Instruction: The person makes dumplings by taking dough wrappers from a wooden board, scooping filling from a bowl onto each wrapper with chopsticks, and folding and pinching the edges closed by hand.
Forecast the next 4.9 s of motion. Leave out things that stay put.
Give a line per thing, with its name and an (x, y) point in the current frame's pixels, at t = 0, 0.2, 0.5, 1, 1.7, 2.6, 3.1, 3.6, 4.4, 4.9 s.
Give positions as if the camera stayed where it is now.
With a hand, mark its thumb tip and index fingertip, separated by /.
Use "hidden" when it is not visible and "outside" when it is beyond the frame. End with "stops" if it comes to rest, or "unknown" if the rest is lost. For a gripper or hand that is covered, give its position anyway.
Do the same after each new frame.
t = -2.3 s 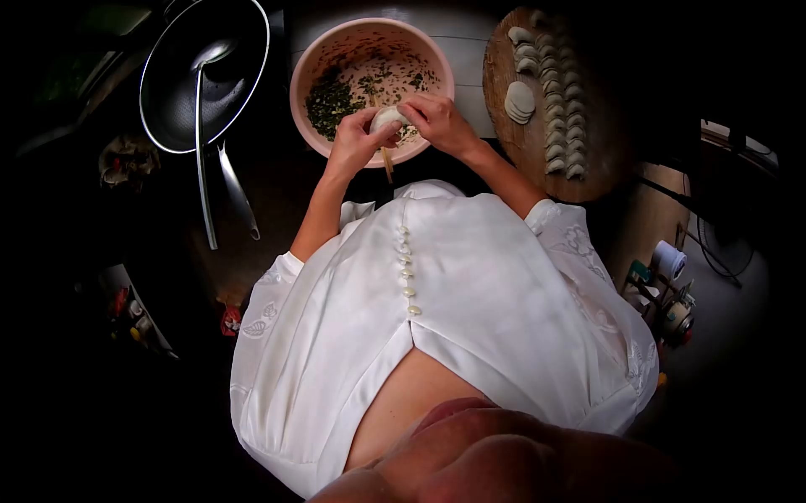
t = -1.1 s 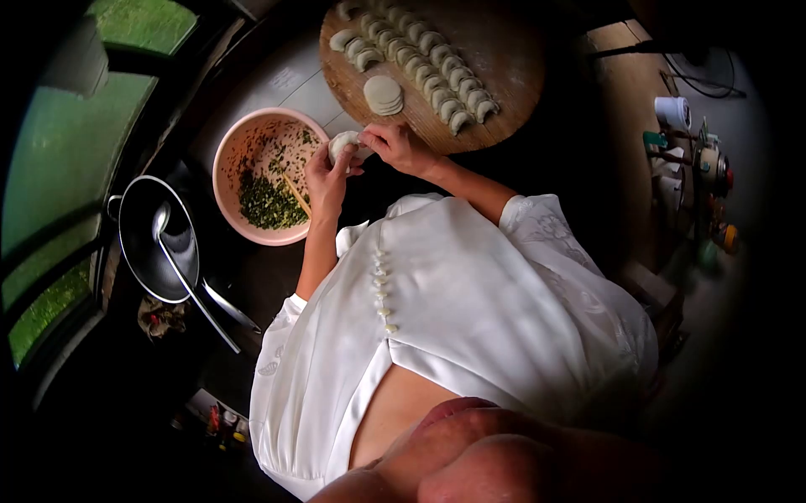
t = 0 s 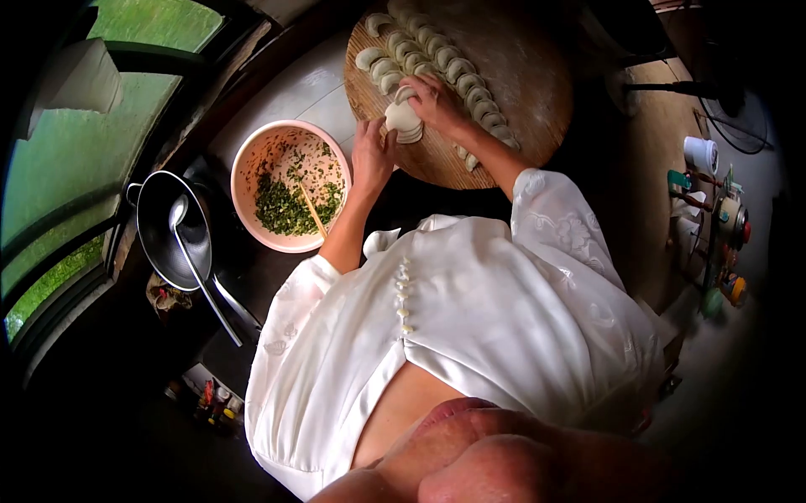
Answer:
round dough wrapper: (402, 116) (402, 116) (409, 123) (410, 126) (407, 132) (271, 263) (275, 250) stops
pair of wooden chopsticks: (314, 213) (314, 213) (314, 213) (314, 213) (314, 213) (313, 220) (296, 183) (267, 174) (299, 189) (304, 185)
left hand: (394, 135)/(385, 119) (401, 113)/(388, 108) (397, 116)/(386, 112) (398, 125)/(392, 122) (389, 132)/(380, 121) (261, 266)/(263, 255) (265, 253)/(268, 241) stops
right hand: (413, 93)/(405, 81) (410, 94)/(399, 83) (409, 95)/(396, 83) (406, 95)/(391, 85) (417, 135)/(413, 128) (318, 222)/(315, 224) (284, 198)/(281, 195) (255, 181)/(251, 179) (286, 194)/(288, 194) (293, 184)/(294, 187)

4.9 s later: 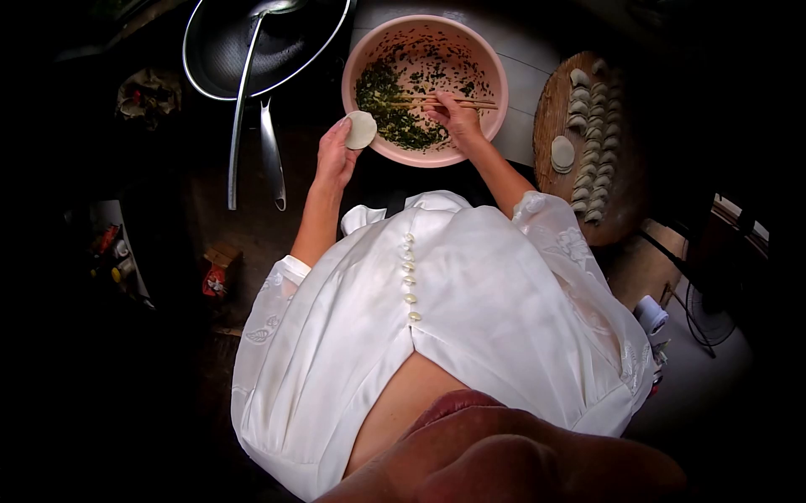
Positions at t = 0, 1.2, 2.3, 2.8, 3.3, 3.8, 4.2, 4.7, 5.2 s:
round dough wrapper: (359, 130) (394, 96) (352, 121) (359, 117) (379, 99) (391, 99) (396, 107) stops
pair of wooden chopsticks: (443, 102) (445, 141) (444, 104) (450, 98) (450, 129) (470, 95) (465, 108) stops
left hand: (348, 119)/(361, 114) (367, 86)/(392, 80) (322, 114)/(351, 107) (331, 108)/(358, 101) (353, 88)/(374, 81) (365, 83)/(396, 83) (373, 85)/(398, 88) (375, 86)/(401, 92) (380, 87)/(402, 91)
right hand: (440, 92)/(431, 94) (434, 139)/(433, 129) (441, 95)/(434, 99) (452, 88)/(443, 89) (437, 124)/(434, 114) (495, 89)/(478, 88) (478, 96)/(466, 98) (484, 94)/(472, 97) (482, 90)/(469, 94)

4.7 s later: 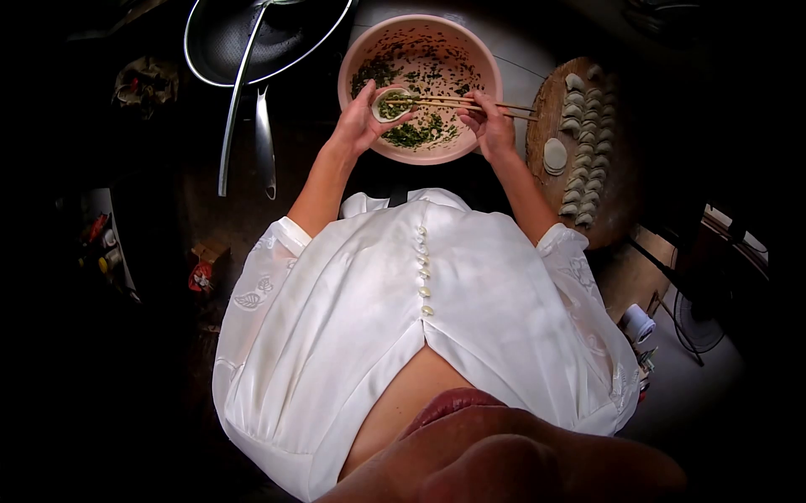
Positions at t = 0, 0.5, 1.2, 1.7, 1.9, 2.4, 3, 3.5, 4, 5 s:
round dough wrapper: (393, 104) (396, 106) (396, 103) (400, 103) (402, 105) (412, 110) (414, 113) stops
pair of wooden chopsticks: (461, 106) (463, 103) (468, 97) (434, 144) (428, 152) (433, 135) stops
left hand: (371, 80)/(397, 88) (376, 81)/(398, 87) (376, 78)/(399, 86) (389, 81)/(409, 90) (392, 84)/(411, 92) (408, 92)/(424, 94) (420, 102)/(430, 100) (420, 103)/(430, 101) (425, 99)/(436, 99) (430, 116)/(438, 100)
right hand: (480, 93)/(467, 95) (478, 88)/(464, 92) (487, 84)/(472, 87) (430, 137)/(426, 134) (427, 146)/(421, 140) (423, 126)/(422, 118) (424, 125)/(425, 119) (423, 129)/(425, 122) (428, 117)/(430, 110) (433, 107)/(435, 97)

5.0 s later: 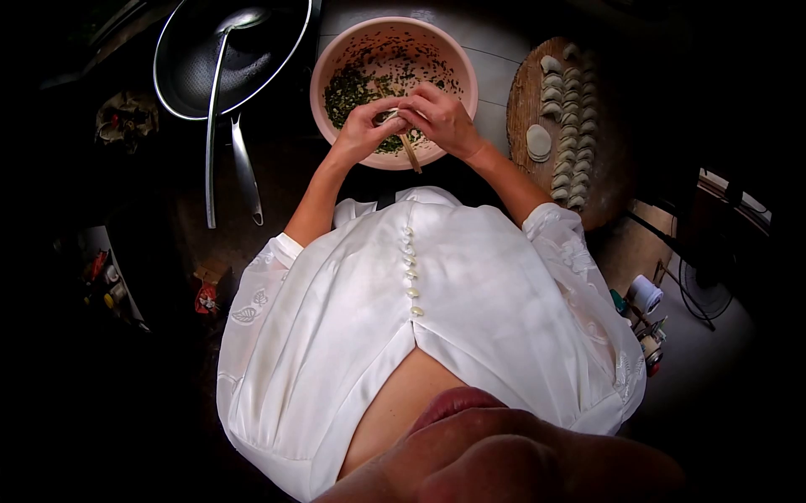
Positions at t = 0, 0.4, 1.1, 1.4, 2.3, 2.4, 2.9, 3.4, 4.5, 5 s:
left hand: (404, 121)/(410, 103) (394, 114)/(396, 97) (392, 109)/(394, 92) (392, 108)/(396, 91) (399, 114)/(402, 97) (399, 114)/(402, 98) (403, 111)/(404, 95) (405, 114)/(406, 97) (410, 117)/(412, 98) (408, 120)/(404, 88)
right hand: (405, 112)/(406, 102) (419, 95)/(417, 88) (416, 111)/(414, 100) (413, 110)/(408, 98) (413, 114)/(411, 104) (412, 113)/(410, 103) (420, 108)/(418, 96) (415, 113)/(413, 100) (420, 110)/(419, 101) (422, 114)/(418, 100)

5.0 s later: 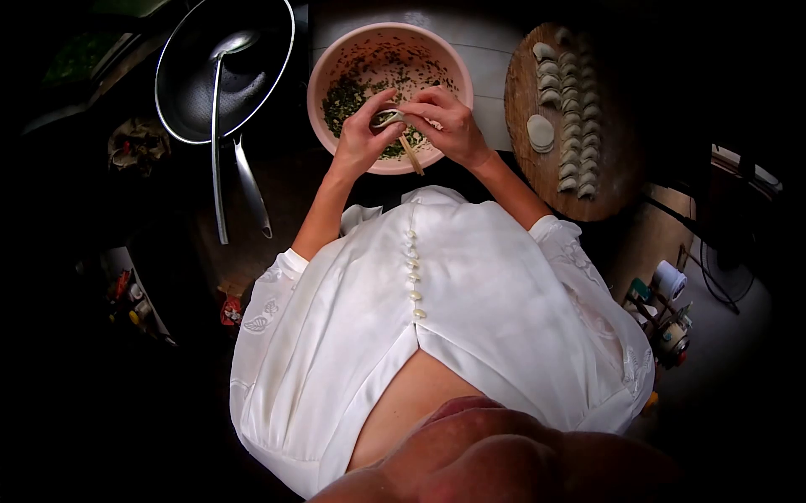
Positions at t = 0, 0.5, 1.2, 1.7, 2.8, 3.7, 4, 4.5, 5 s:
round dough wrapper: (388, 118) (393, 119) (393, 111) (397, 119) (399, 121) (399, 124) (399, 124) (401, 126) (408, 120)
left hand: (401, 125)/(394, 93) (405, 128)/(397, 91) (404, 122)/(406, 103) (405, 129)/(406, 109) (401, 131)/(404, 108) (406, 131)/(408, 109) (408, 133)/(411, 111) stops

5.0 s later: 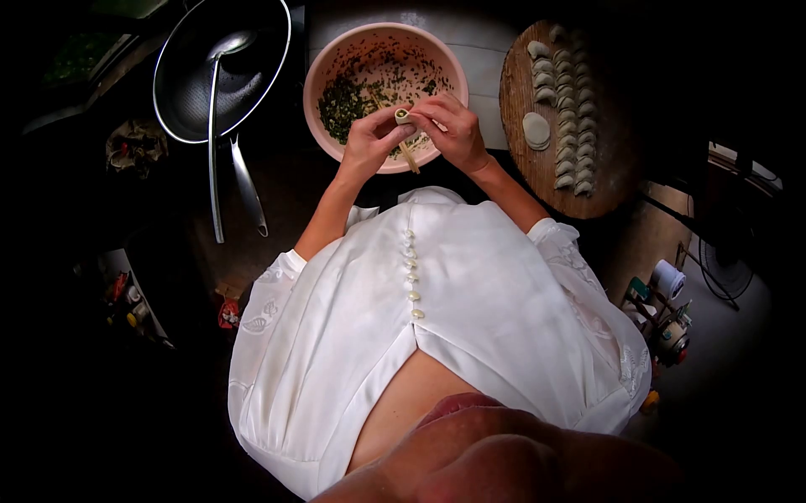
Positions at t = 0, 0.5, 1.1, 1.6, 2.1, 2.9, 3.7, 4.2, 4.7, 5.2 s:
round dough wrapper: (403, 117) (402, 123) (408, 126) (406, 131) (407, 135) (403, 144) (406, 142) (406, 138) (407, 133) (405, 131)
left hand: (409, 128)/(411, 108) (407, 131)/(408, 112) (407, 130)/(411, 119) (406, 134)/(409, 119) (407, 136)/(410, 123) (407, 140)/(406, 139) (409, 133)/(412, 136) (408, 130)/(410, 135) (406, 124)/(409, 128) (405, 121)/(402, 123)

